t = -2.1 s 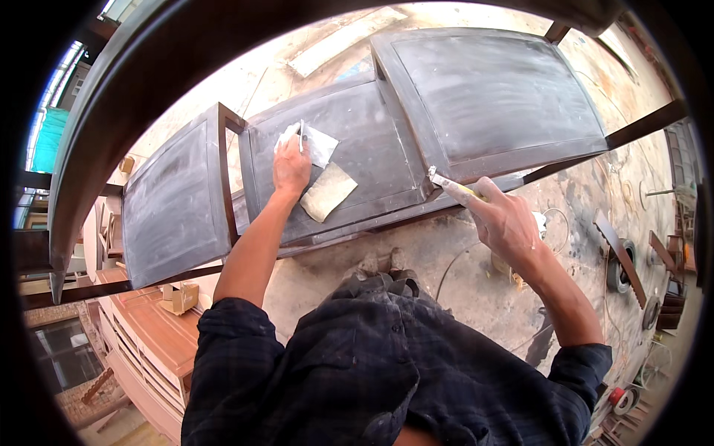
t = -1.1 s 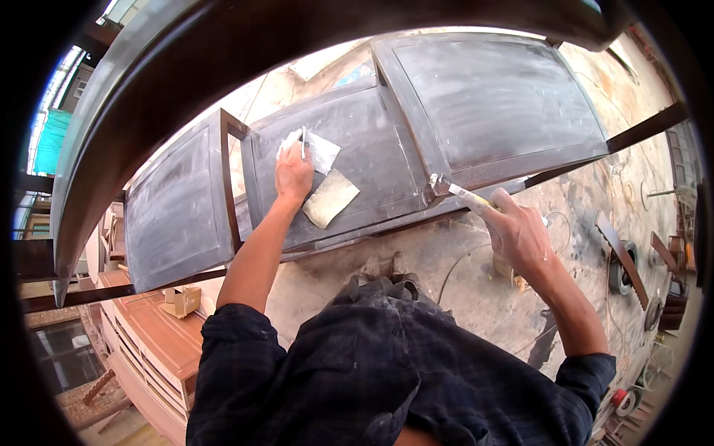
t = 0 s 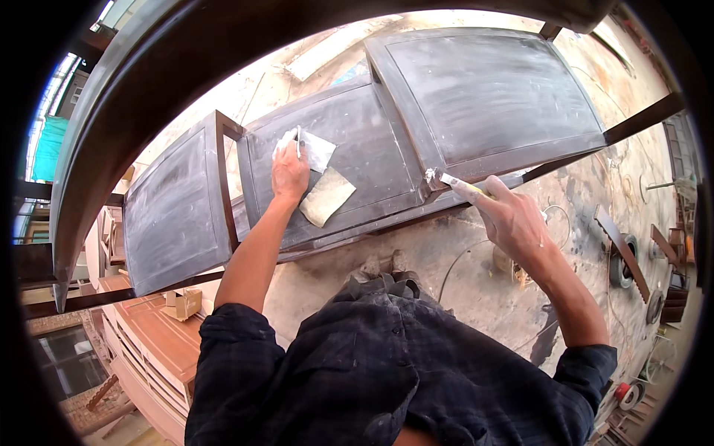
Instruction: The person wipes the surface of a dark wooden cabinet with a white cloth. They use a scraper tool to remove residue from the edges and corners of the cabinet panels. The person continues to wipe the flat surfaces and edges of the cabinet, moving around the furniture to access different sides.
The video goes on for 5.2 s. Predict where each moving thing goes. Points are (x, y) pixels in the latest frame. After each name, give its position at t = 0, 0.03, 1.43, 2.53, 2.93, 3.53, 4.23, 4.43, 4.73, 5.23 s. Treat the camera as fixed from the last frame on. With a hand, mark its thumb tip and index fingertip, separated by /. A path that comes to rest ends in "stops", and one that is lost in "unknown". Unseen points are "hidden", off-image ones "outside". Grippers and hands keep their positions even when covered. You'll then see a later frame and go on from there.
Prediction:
yellow-handled metal scraper: (467, 188) (469, 189) (468, 193) (459, 193) (469, 195) (464, 192) (461, 194) (436, 207) (336, 178) (347, 176)
white-grey sanding cloth: (317, 152) (316, 152) (316, 150) (316, 151) (317, 151) (316, 150) (318, 153) (318, 149) (273, 137) (276, 216)
left hand: (302, 145)/(297, 140) (302, 146)/(297, 140) (303, 145)/(297, 144) (302, 145)/(295, 139) (303, 144)/(297, 141) (303, 145)/(298, 142) (304, 145)/(298, 143) (303, 145)/(298, 140) (263, 140)/(271, 139) (274, 214)/(281, 203)
right hand: (491, 211)/(460, 182) (491, 212)/(461, 184) (491, 214)/(462, 191) (485, 216)/(454, 190) (487, 217)/(458, 188) (487, 212)/(457, 186) (484, 213)/(455, 185) (451, 224)/(426, 193) (350, 200)/(336, 174) (421, 203)/(429, 173)

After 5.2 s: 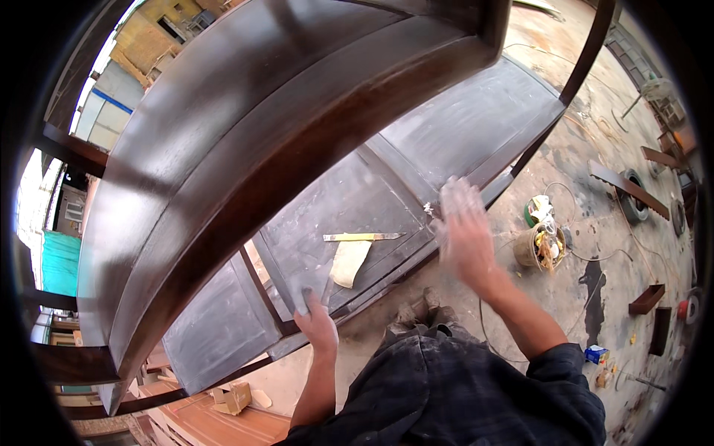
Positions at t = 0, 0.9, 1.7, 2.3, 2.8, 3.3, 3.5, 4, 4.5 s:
white-grey sanding cloth: (309, 290) (433, 286) (460, 284) (502, 209) (478, 181) (496, 162) (473, 180) hidden hidden
left hand: (306, 289)/(309, 277) (409, 269)/(414, 257) (447, 267)/(446, 258) (388, 190)/(393, 194) (317, 186)/(309, 179) stops
right hand: (431, 235)/(428, 207) (441, 275)/(437, 268) (475, 258)/(455, 247) (505, 230)/(485, 200) (497, 190)/(476, 172) (498, 189)/(478, 165) (484, 199)/(463, 180) (471, 213)/(448, 195) (459, 219)/(442, 197)

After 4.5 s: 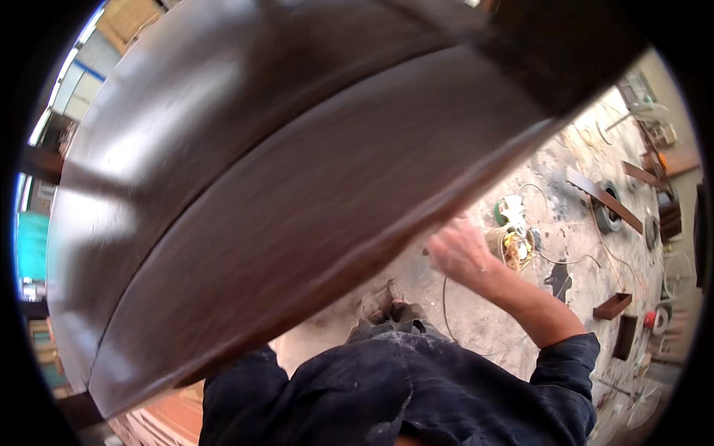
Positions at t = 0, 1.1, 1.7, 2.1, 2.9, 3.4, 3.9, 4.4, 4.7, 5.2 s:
white-grey sanding cloth: hidden (497, 155) (481, 161) (506, 131) (531, 122) (549, 123) (549, 123) (557, 129) (560, 131) (550, 119)
left hand: (281, 177)/(272, 167) (273, 180)/(269, 172) (271, 187)/(265, 180) (281, 188)/(276, 180) (276, 184)/(271, 175) (271, 184)/(267, 175) (271, 184)/(268, 175) (272, 184)/(269, 175) stops
right hand: (433, 234)/(417, 210) (473, 173)/(485, 156) (470, 181)/(475, 155) (507, 144)/(502, 130) (524, 135)/(523, 122) (546, 138)/(547, 125) (559, 148)/(556, 130) (561, 151)/(556, 124) (560, 148)/(559, 124) (551, 133)/(550, 113)

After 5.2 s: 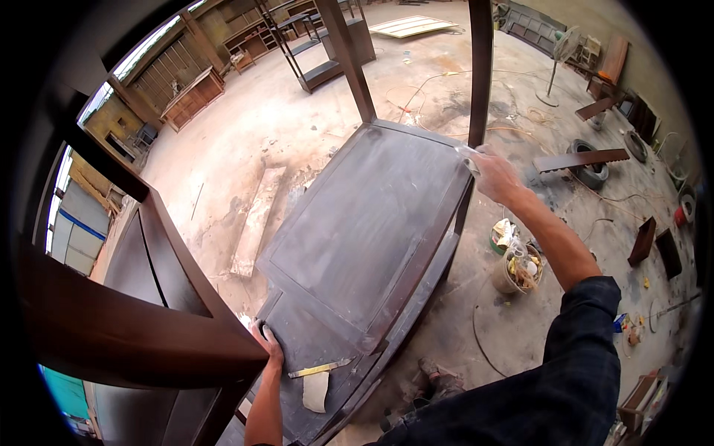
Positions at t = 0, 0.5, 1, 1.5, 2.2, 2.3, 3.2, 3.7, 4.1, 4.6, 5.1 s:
white-grey sanding cloth: (467, 158) (436, 155) (395, 176) (422, 151) (404, 209) (432, 165) hidden hidden hidden hidden hidden
left hand: (265, 326)/(260, 319) (266, 329)/(260, 322) (267, 329)/(260, 322) (267, 328)/(262, 321) (264, 331)/(259, 324) (267, 329)/(261, 323) (270, 319)/(263, 315) (273, 311)/(266, 307) (274, 312)/(266, 307) (274, 318)/(266, 312) (272, 324)/(262, 318)
right hand: (476, 171)/(465, 152) (440, 168)/(440, 157) (406, 181)/(396, 168) (425, 163)/(416, 151) (416, 205)/(404, 191) (427, 192)/(415, 180) (344, 294)/(336, 286) (354, 298)/(351, 289) (359, 306)/(352, 301) (362, 258)/(352, 255) (364, 283)/(354, 274)

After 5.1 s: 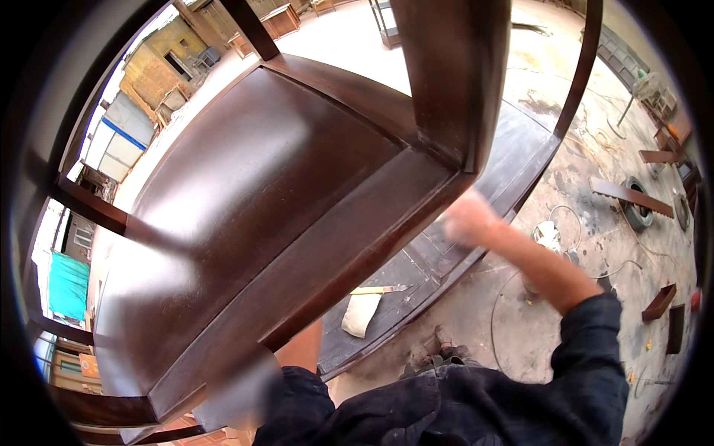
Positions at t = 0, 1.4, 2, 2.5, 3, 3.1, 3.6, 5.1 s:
white-grey sanding cloth: hidden (462, 226) (473, 232) (483, 220) (439, 221) (447, 199) (469, 223) (510, 117)
left hand: (329, 238)/(319, 231) (331, 235)/(322, 229) (334, 236)/(325, 229) (325, 235)/(319, 227) (301, 225)/(293, 217) (298, 223)/(292, 212) (321, 240)/(313, 234) (327, 240)/(320, 234)
right hand: (451, 211)/(440, 202) (467, 251)/(460, 243) (490, 246)/(480, 228) (468, 263)/(466, 243) (424, 244)/(427, 237) (424, 243)/(425, 233) (480, 228)/(478, 214) (494, 137)/(490, 132)

